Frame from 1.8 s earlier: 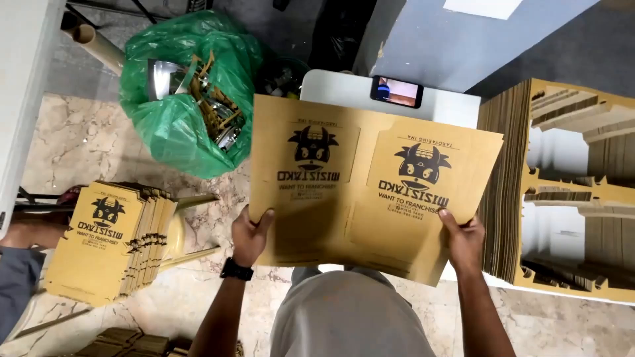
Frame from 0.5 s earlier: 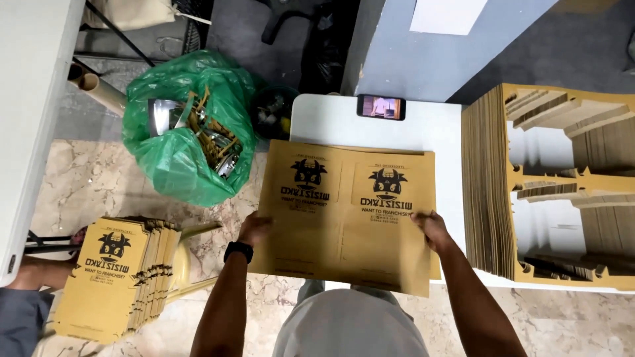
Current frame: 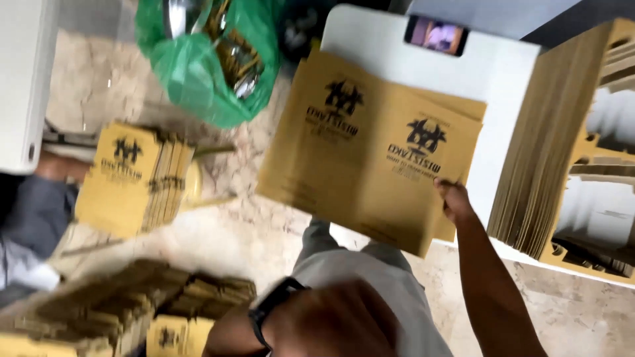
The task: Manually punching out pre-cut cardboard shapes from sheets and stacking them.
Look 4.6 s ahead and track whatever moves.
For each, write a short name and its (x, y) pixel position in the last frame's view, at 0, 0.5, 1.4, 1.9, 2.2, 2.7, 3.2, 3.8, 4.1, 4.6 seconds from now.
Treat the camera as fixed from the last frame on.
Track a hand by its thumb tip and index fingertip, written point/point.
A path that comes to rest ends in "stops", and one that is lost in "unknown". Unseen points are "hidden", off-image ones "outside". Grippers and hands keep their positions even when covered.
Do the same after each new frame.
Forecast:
bundle of printed die-cut cardboard sheets: (369, 154) (366, 150) (365, 165) (360, 160) (357, 164) (356, 163) (352, 153) (357, 148) (367, 151) (363, 154)
right hand: (431, 176)/(437, 176) (427, 174)/(444, 174) (419, 187)/(450, 181) (419, 192)/(443, 183) (414, 189)/(443, 180) (378, 242)/(392, 243) (374, 235)/(385, 238) (371, 225)/(380, 229) (400, 228)/(407, 241) (417, 255)/(397, 259)

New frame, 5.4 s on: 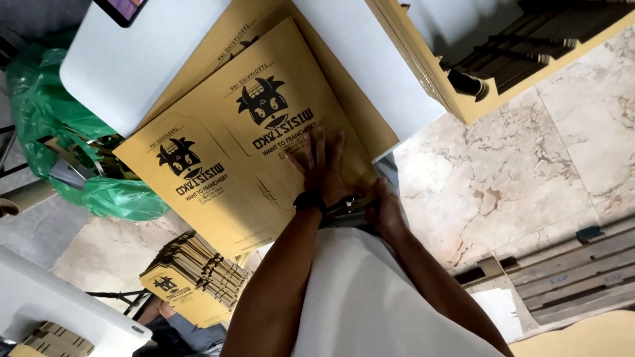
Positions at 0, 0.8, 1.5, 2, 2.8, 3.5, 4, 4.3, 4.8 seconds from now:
bundle of printed die-cut cardboard sheets: (248, 149) (247, 147) (244, 153) (244, 155) (253, 168) (265, 152) (248, 162) (250, 162) (236, 156)
left hand: (356, 192)/(341, 133) (347, 178)/(347, 134) (340, 180)/(342, 135) (356, 178)/(346, 133) (197, 204)/(180, 215) (215, 208)/(205, 205) (225, 135)/(177, 149) (296, 77)/(221, 78) (281, 90)/(223, 76)
right hand: (383, 174)/(374, 195) (381, 174)/(368, 192) (364, 184)/(367, 196) (353, 200)/(351, 195) (299, 100)/(328, 68) (305, 76)/(330, 61) (304, 66)/(314, 58) (319, 65)/(323, 55) (293, 101)/(306, 95)

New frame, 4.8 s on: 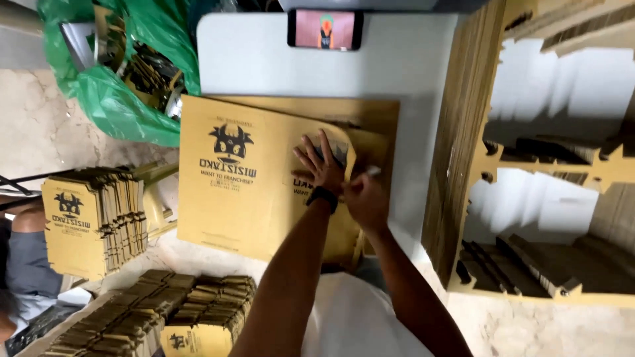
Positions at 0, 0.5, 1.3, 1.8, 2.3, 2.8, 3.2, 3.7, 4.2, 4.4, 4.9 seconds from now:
bundle of printed die-cut cardboard sheets: (278, 186) (281, 192) (275, 197) (280, 191) (275, 186) (272, 184) (276, 182) (274, 191) (262, 193) (261, 197) (268, 195)
left hand: (344, 174)/(322, 138) (362, 177)/(321, 137) (360, 179)/(321, 139) (349, 193)/(329, 143) (349, 217)/(349, 173) (345, 223)/(349, 167) (346, 225)/(348, 167) (339, 220)/(341, 172) (299, 143)/(293, 117) (297, 146)/(290, 122) (302, 144)/(299, 131)
right hand: (348, 188)/(357, 191) (383, 182)/(426, 167) (366, 171)/(375, 179) (373, 169)/(367, 168) (361, 186)/(356, 189) (373, 174)/(367, 194) (379, 170)/(369, 198) (363, 177)/(365, 177) (329, 201)/(333, 195) (344, 203)/(349, 198) (327, 182)/(325, 184)

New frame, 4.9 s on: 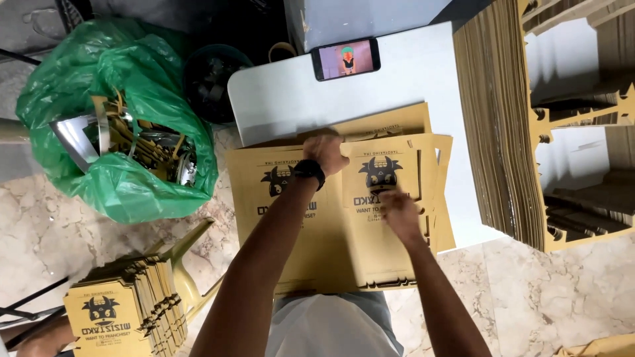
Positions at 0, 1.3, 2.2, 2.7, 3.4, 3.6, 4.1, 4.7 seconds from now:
bundle of printed die-cut cardboard sheets: (332, 216) (328, 219) (331, 205) (336, 205) (346, 214) (342, 212) (338, 217) (334, 211)
left hand: (350, 158)/(340, 148) (326, 219)/(322, 220) (346, 188)/(343, 166) (333, 292)/(336, 300) (342, 284)/(338, 279) (341, 277)/(334, 271) (353, 286)/(337, 276) (374, 277)/(364, 279)
right hand: (391, 184)/(386, 188) (346, 214)/(362, 227) (349, 263)/(363, 272) (347, 264)/(362, 269) (365, 277)/(388, 283) (363, 274)/(385, 278) (369, 269)/(381, 277) (362, 277)/(386, 279)

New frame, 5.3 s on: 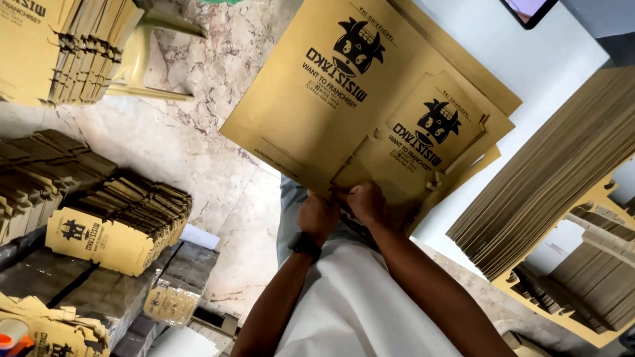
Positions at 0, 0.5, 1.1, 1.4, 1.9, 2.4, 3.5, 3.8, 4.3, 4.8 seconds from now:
bundle of printed die-cut cardboard sheets: (367, 109) (366, 108) (349, 129) (366, 125) (363, 122) (368, 129) (412, 149) (406, 148) (394, 120) (395, 124)
bunch of printed cardboard box blanks: hidden hidden hidden hidden hidden hidden (408, 191) (402, 196) (455, 320) outside
left hand: (336, 195)/(319, 196) (319, 182)/(314, 192) (319, 187)/(322, 203) (316, 177)/(319, 183) (343, 219)/(333, 214) (386, 255)/(392, 235) (418, 223)/(474, 215) (413, 206)/(466, 194) (403, 236)/(435, 238) (399, 246)/(431, 237)
right hand: (335, 187)/(352, 203) (342, 191)/(350, 204) (336, 192)/(343, 197) (343, 195)/(353, 203) (401, 234)/(408, 233) (404, 243)/(409, 236) (394, 214)/(388, 209) (398, 236)/(399, 234) unknown

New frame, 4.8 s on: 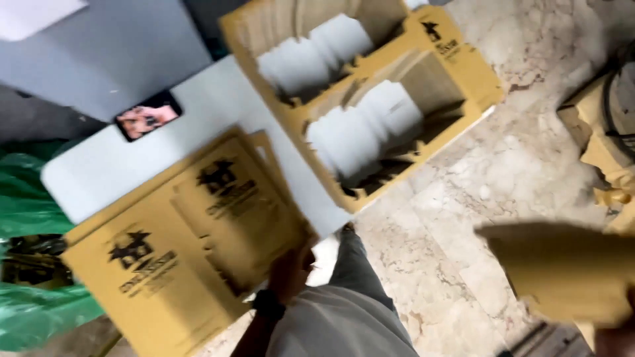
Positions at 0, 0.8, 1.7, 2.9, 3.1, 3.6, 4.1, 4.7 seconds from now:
bundle of printed die-cut cardboard sheets: (184, 253) (209, 223) (201, 252) (186, 251) (187, 250) (199, 248) (178, 255) (162, 258)
bunch of printed cardboard box blanks: (566, 273) (449, 67) hidden hidden hidden hidden hidden hidden
left hand: (310, 268)/(313, 237) (316, 268)/(293, 237) (237, 297)/(231, 301) (130, 272)/(86, 286) (150, 229)/(98, 240) (166, 229)/(108, 234) (167, 238)/(108, 234) (167, 250)/(115, 231)
right hand: outside (487, 93)/(487, 90) unknown

